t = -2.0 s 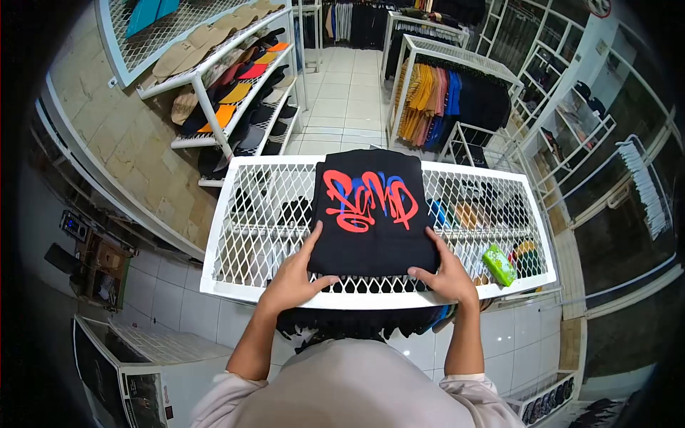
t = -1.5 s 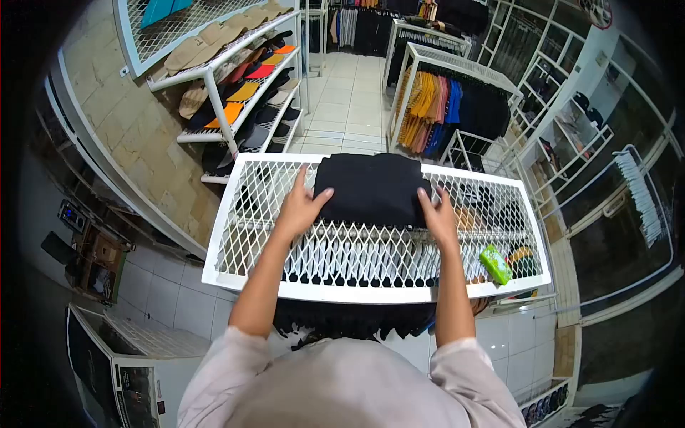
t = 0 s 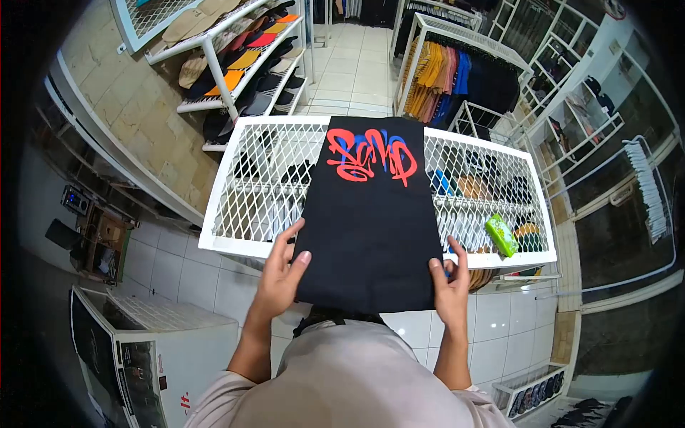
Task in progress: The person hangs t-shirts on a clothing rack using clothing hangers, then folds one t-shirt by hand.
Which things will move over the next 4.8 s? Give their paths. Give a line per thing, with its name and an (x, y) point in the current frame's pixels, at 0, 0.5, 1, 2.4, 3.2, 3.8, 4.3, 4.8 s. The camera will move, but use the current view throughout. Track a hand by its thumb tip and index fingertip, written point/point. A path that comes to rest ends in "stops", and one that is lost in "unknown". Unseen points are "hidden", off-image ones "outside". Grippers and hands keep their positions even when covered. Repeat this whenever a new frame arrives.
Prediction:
black t-shirt with red and blue graffiti print: (370, 212) (377, 214) (384, 228) (371, 196) (373, 182) (377, 198) (382, 206) (369, 209)
left hand: (307, 254)/(301, 220) (322, 279)/(308, 238) (431, 197)/(418, 179) (357, 123)/(358, 127) (309, 104)/(304, 107) (318, 249)/(302, 253) (274, 237)/(272, 247) (296, 266)/(288, 269)
right hand: (433, 262)/(448, 238) (425, 274)/(441, 251) (421, 289)/(428, 283) (401, 137)/(408, 142) (480, 111)/(485, 114) (416, 215)/(425, 224) (482, 201)/(478, 206) (370, 175)/(378, 169)

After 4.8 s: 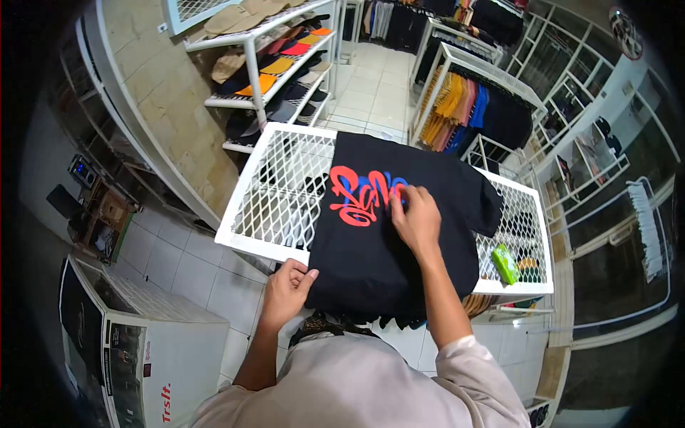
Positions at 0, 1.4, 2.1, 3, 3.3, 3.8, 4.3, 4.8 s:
black t-shirt with red and blue graffiti print: (391, 227) (419, 221) (422, 219) (386, 210) (389, 219) (392, 234) (393, 254) (389, 243)
left hand: (314, 273)/(304, 275) (400, 160)/(401, 154) (402, 135)/(394, 137) (309, 202)/(299, 207) (329, 256)/(316, 262) (253, 246)/(260, 249) (262, 265)/(279, 253) (276, 228)/(288, 213)
right hand: (395, 196)/(402, 191) (420, 172)/(428, 171) (427, 169)/(441, 158) (454, 215)/(462, 206) (465, 270)/(478, 265) (487, 267)/(488, 271) (482, 267)/(484, 251) (479, 241)/(480, 229)

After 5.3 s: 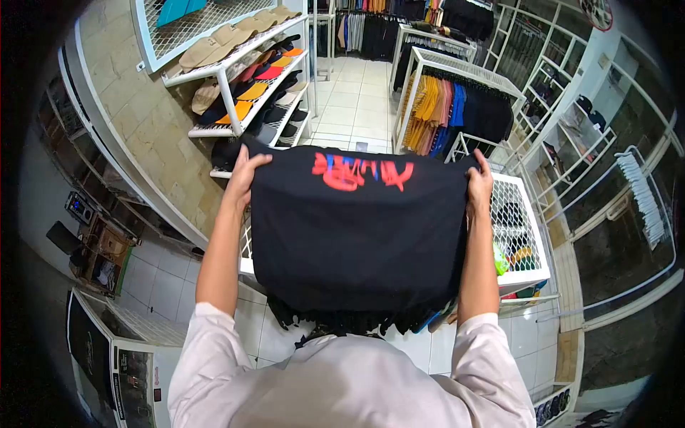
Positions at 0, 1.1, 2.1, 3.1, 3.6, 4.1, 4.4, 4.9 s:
black t-shirt with red and blue graffiti print: (360, 219) (370, 212) (344, 314) outside stops
left hand: (270, 157)/(256, 140) (294, 196)/(287, 194) (243, 278)/(242, 264) (278, 388)/(271, 383) outside outside outside unknown
right hand: (468, 170)/(473, 149) (446, 200)/(464, 188) (465, 290)/(480, 274) (304, 374)/(291, 366) outside outside outside outside

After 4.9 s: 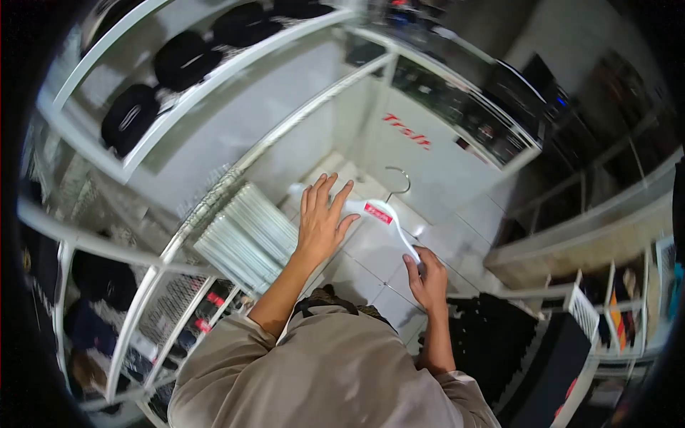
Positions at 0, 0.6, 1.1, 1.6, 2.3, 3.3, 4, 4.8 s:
black t-shirt with red and blue graffiti print: (551, 369) (551, 369) (594, 393) (630, 352) (610, 368) (592, 383) (610, 372) (595, 379)
white hanger with red label: (377, 213) (536, 369) (524, 399) (542, 356) (544, 402) hidden hidden hidden
left hand: (345, 207)/(345, 185) (517, 350)/(522, 342) (546, 340)/(554, 343) (570, 341)/(571, 341) (558, 337)/(559, 339) (562, 350)/(566, 349) (562, 345)/(567, 338) (565, 359)/(569, 359)
right hand: (408, 256)/(411, 249) (509, 383)/(527, 380) (496, 410)/(507, 414) (514, 376)/(527, 375) (531, 401)/(540, 406) outside (536, 397)/(530, 404) outside

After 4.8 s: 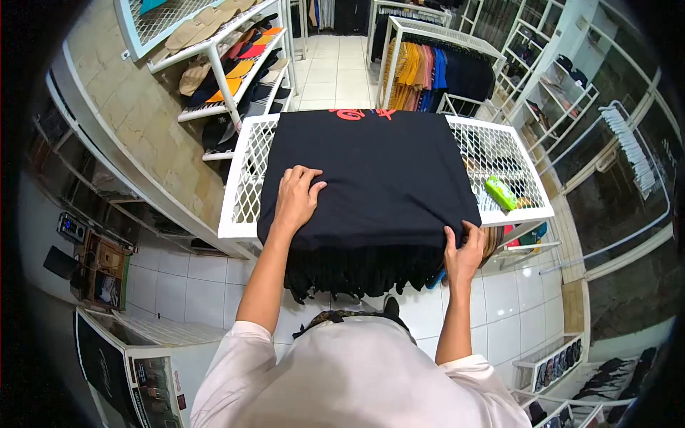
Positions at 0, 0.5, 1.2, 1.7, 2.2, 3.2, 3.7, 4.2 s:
left hand: (322, 184)/(319, 173) (327, 179)/(316, 167) (321, 182)/(313, 167) (313, 170)/(306, 165) (318, 215)/(311, 195) (322, 212)/(313, 205) (321, 192)/(313, 177) (318, 176)/(309, 163)
right hand: (452, 229)/(465, 223) (454, 230)/(463, 221) (404, 173)/(422, 166) (448, 169)/(456, 155) (450, 175)/(461, 171) (464, 211)/(471, 197) (438, 189)/(443, 184) (416, 175)/(429, 163)

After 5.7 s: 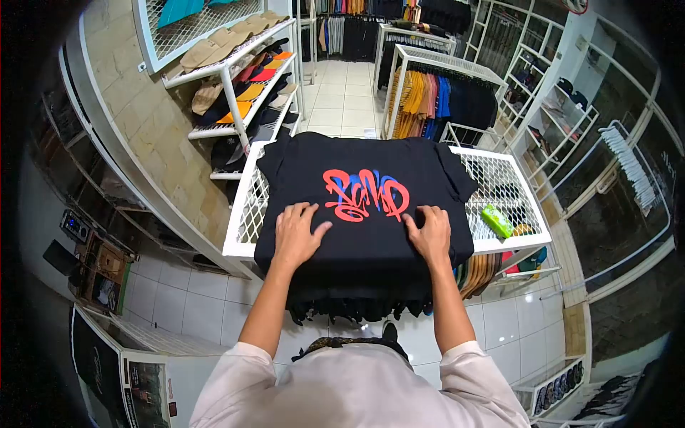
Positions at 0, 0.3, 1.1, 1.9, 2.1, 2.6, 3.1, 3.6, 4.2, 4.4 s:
black t-shirt with red and blue graffiti print: (364, 209) (364, 208) (358, 211) (355, 186) (357, 186) (344, 242) (339, 363) outside outside outside
white hanger with red label: hidden hidden hidden (358, 104) (356, 97) (340, 115) (269, 281) (249, 418) (320, 414) (336, 410)
left hand: (327, 224)/(315, 205) (322, 210)/(314, 190) (330, 230)/(317, 213) (355, 221)/(346, 198) (348, 192)/(338, 166) (302, 153)/(295, 126) (261, 329)/(239, 317) outside outside outside
right hand: (408, 217)/(421, 207) (410, 209)/(421, 196) (396, 188)/(400, 185) (362, 70)/(363, 74) (362, 57)/(361, 61) (371, 157)/(378, 149) (290, 324)/(308, 303) (336, 416)/(340, 406) (344, 402)/(335, 407) (386, 388)/(390, 378)

